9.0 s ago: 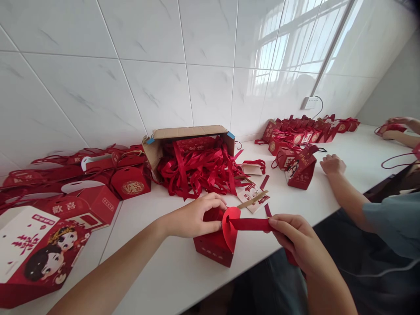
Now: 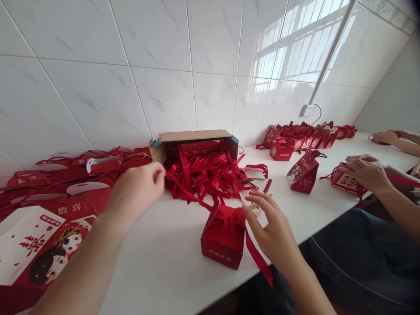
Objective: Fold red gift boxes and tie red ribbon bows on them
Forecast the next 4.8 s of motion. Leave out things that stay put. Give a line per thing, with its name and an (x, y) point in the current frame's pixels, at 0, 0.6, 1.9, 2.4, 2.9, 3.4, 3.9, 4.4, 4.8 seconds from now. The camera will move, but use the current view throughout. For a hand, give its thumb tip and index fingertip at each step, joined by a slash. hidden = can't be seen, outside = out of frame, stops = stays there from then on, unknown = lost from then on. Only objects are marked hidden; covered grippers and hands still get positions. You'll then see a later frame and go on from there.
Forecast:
red satin ribbon: hidden (246, 225) (248, 229) (255, 223) (260, 218) (271, 208) (266, 176) (261, 168) (255, 172)
right hand: (243, 207)/(241, 201) (250, 243)/(248, 255) (271, 231)/(268, 229) (285, 220)/(286, 222) (296, 222)/(300, 220) (308, 191)/(302, 189) (283, 138)/(268, 146) (274, 124)/(259, 144) (269, 126)/(251, 141)

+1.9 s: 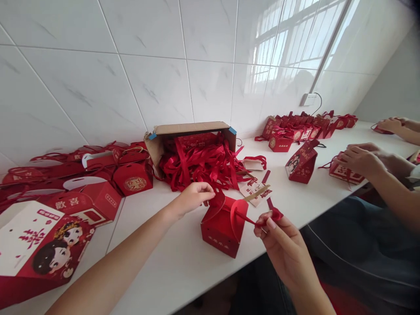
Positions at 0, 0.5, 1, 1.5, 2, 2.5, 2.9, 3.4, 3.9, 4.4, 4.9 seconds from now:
red satin ribbon: (245, 218) (252, 212) (258, 207) (267, 197) (262, 164) (256, 155) (251, 159) (223, 148) (235, 146) (222, 168) (225, 197)
left hand: (219, 194)/(213, 196) (207, 184)/(203, 186) (198, 173)/(198, 165) (197, 162)/(195, 151) (205, 151)/(202, 132) (215, 151)/(210, 117) (216, 149)/(210, 112) (223, 140)/(198, 80) (231, 152)/(214, 112) (213, 156)/(220, 143) (152, 177)/(159, 159)
right hand: (268, 219)/(265, 218) (282, 209)/(283, 210) (293, 210)/(297, 209) (306, 179)/(300, 177) (281, 124)/(265, 134) (270, 107)/(255, 130) (266, 110)/(247, 127) (234, 128)/(231, 137) (241, 130)/(232, 151) (248, 159)/(224, 163) (291, 194)/(285, 201)

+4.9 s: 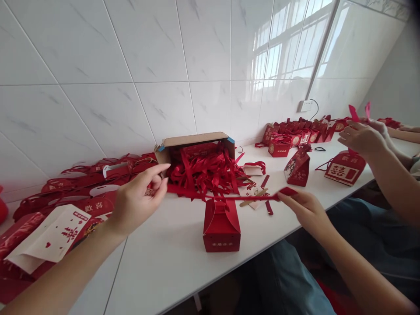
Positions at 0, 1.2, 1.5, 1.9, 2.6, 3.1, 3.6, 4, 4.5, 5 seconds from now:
small red gift box: (221, 227) (223, 229) (221, 233) (225, 218) (221, 231) (220, 232) (218, 231) (216, 230) (219, 230) (273, 226)
red satin ribbon: (221, 198) (220, 217) (218, 222) (219, 205) (222, 210) (219, 219) (217, 217) (215, 217) (219, 217) (277, 210)
left hand: (162, 182)/(168, 168) (202, 213)/(196, 222) (202, 231)/(199, 239) (217, 212)/(223, 204) (218, 212)/(226, 219) (197, 217)/(200, 223) (207, 207)/(201, 220) (198, 208)/(195, 212) (200, 214)/(200, 215) (199, 216)/(204, 209)
right hand: (278, 194)/(275, 201) (241, 213)/(253, 215) (247, 213)/(249, 223) (228, 205)/(228, 213) (227, 220)/(235, 217) (240, 220)/(244, 222) (234, 214)/(236, 219) (235, 222)/(237, 227) (239, 246)/(235, 211) (281, 244)/(294, 209)

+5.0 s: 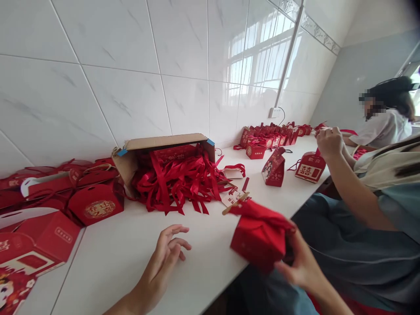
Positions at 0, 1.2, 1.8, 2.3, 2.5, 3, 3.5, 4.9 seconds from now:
small red gift box: (260, 236) (274, 167) stops
red satin ribbon: (262, 217) (276, 159) stops
red and cream cartoon couple gift box: (12, 291) (12, 291) (109, 250) (161, 228) (194, 219) (199, 242) (205, 259) (206, 254)
right hand: (270, 256)/(278, 215) (261, 194)/(260, 187) (260, 194)/(260, 187) (261, 195)/(260, 188) (261, 195)/(261, 189) (220, 226)/(219, 211) (212, 188)/(215, 191) (258, 231)/(249, 220)

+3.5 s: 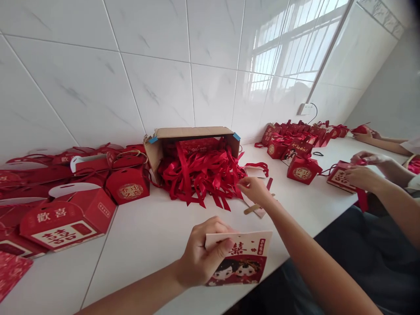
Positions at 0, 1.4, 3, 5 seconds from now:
red and cream cartoon couple gift box: (238, 258) (241, 251) (227, 219) (227, 219)
left hand: (231, 240)/(236, 246) (230, 237)/(241, 238) unknown
right hand: (235, 183)/(237, 186) (284, 235)/(274, 222) outside outside

